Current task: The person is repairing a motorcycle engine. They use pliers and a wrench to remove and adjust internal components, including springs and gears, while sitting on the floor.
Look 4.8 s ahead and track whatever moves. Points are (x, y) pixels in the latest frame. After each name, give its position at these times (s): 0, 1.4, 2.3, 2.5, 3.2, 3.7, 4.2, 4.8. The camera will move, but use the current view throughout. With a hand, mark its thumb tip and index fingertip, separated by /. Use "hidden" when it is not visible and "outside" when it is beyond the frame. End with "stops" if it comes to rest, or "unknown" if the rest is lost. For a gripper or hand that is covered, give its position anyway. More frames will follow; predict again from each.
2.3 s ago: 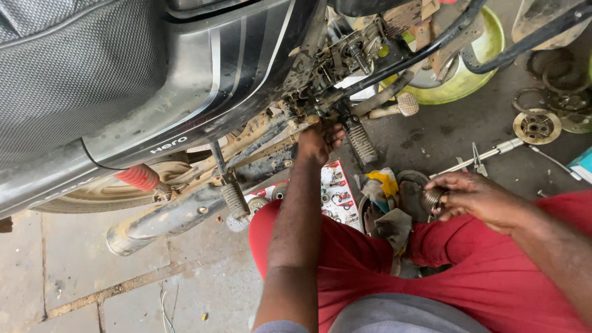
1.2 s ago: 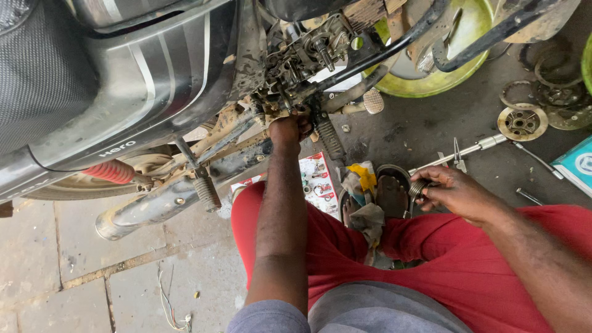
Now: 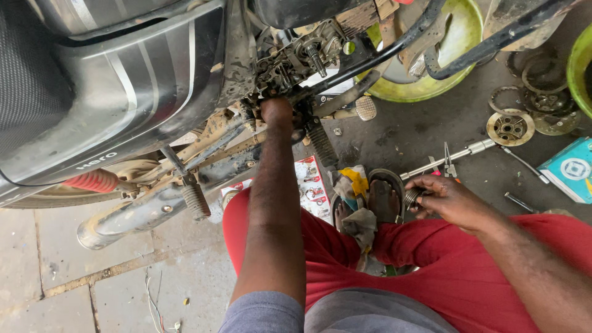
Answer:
left hand: (288, 110)/(278, 111) (283, 100)/(272, 108) (277, 98)/(276, 104) (278, 97)/(284, 103) (281, 125)/(276, 114) (279, 121)/(276, 111) (267, 97)/(276, 97) (268, 95)/(282, 103)

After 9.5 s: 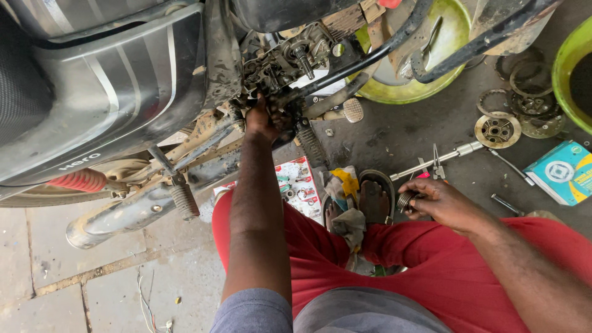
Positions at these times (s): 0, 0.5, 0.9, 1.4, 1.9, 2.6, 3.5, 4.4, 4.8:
coiled metal return spring: (405, 200) (404, 198) (406, 196) (403, 196) (405, 196) (405, 198) (394, 198) (314, 194) (323, 197)
left hand: (258, 92)/(274, 100) (271, 96)/(272, 106) (268, 99)/(266, 106) (268, 99)/(270, 107) (267, 100)/(270, 108) (275, 100)/(270, 108) (293, 131)/(280, 127) (309, 201)/(312, 197) (318, 204)/(318, 202)
right hand: (412, 202)/(400, 192) (411, 200)/(399, 190) (413, 199)/(401, 188) (411, 199)/(400, 189) (412, 199)/(400, 189) (412, 201)/(401, 191) (398, 189)/(389, 188) (320, 193)/(313, 185) (333, 199)/(326, 195)

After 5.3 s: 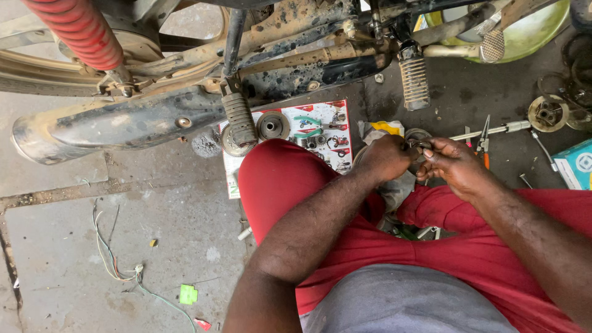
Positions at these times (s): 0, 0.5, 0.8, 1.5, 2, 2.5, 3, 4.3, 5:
coiled metal return spring: (419, 154) (507, 161) (503, 158) (506, 176) (506, 170) (516, 147) (504, 149) (496, 142) (572, 189)
grey and yellow rag: (394, 185) (394, 185) (394, 185) (394, 185) (394, 185) (394, 185) (394, 185) (394, 185) (446, 186)
left hand: (418, 150)/(405, 157) (409, 130)/(400, 133) (396, 92)/(373, 61) (402, 57)/(372, 18) (402, 42)/(358, 3) (398, 46)/outside (389, 40)/outside (411, 76)/(384, 61) (462, 182)/(455, 174)
right hand: (426, 151)/(416, 150) (507, 160)/(496, 148) (512, 158)/(502, 147) (509, 173)/(495, 157) (511, 171)/(498, 161) (525, 150)/(512, 138) (512, 149)/(502, 143) (506, 144)/(491, 130) (585, 195)/(565, 172)

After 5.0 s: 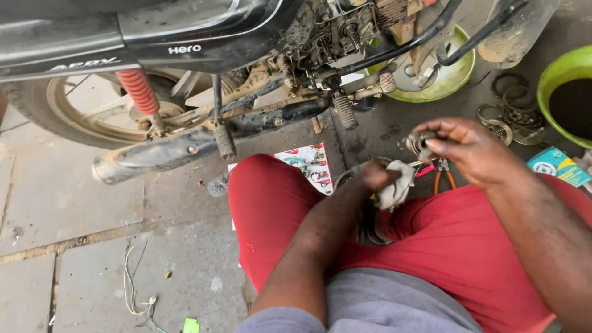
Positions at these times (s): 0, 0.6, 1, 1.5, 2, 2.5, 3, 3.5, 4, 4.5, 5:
coiled metal return spring: (422, 143) (367, 128) (356, 120) (387, 136) (437, 139) (453, 149) (448, 153) (421, 134) (413, 128) (406, 123) (388, 109)
grey and yellow rag: (394, 185) (353, 194) (350, 204) (344, 204) (336, 190) stops
left hand: (398, 176)/(396, 173) (358, 178)/(356, 177) (346, 183)/(348, 189) (341, 187)/(335, 185) (352, 165)/(348, 160) (326, 84)/(311, 77) (333, 74)/(309, 59) (327, 76)/(305, 57) (325, 91)/(311, 74) (325, 94)/(312, 73) (322, 96)/(310, 75)
right hand: (429, 145)/(415, 133) (384, 131)/(368, 111) (365, 118)/(356, 106) (397, 140)/(387, 126) (436, 139)/(426, 121) (446, 149)/(437, 131) (452, 156)/(443, 136) (431, 135)/(420, 117) (424, 128)/(413, 113) (418, 123)/(406, 107) (397, 111)/(388, 98)

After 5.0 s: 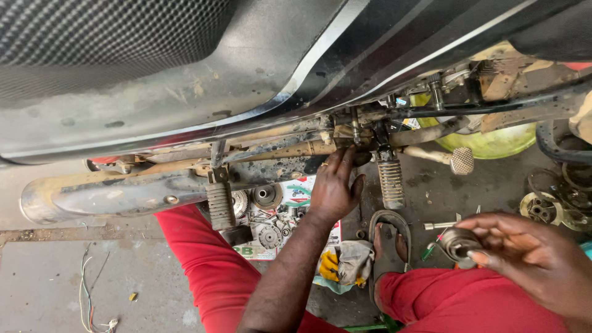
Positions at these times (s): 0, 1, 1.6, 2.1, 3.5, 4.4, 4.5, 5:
coiled metal return spring: (459, 244) (389, 186) (354, 156) (360, 147) (356, 118) stops
left hand: (361, 177)/(350, 146) (356, 172)/(349, 151) (356, 168)/(348, 151) (361, 162)/(348, 148) (348, 132)/(337, 125) (354, 121)/(342, 118) stops
right hand: (474, 257)/(461, 226) (398, 192)/(393, 177) (361, 164)/(357, 148) (369, 154)/(362, 139) (364, 128)/(364, 112) (368, 118)/(364, 106) stops

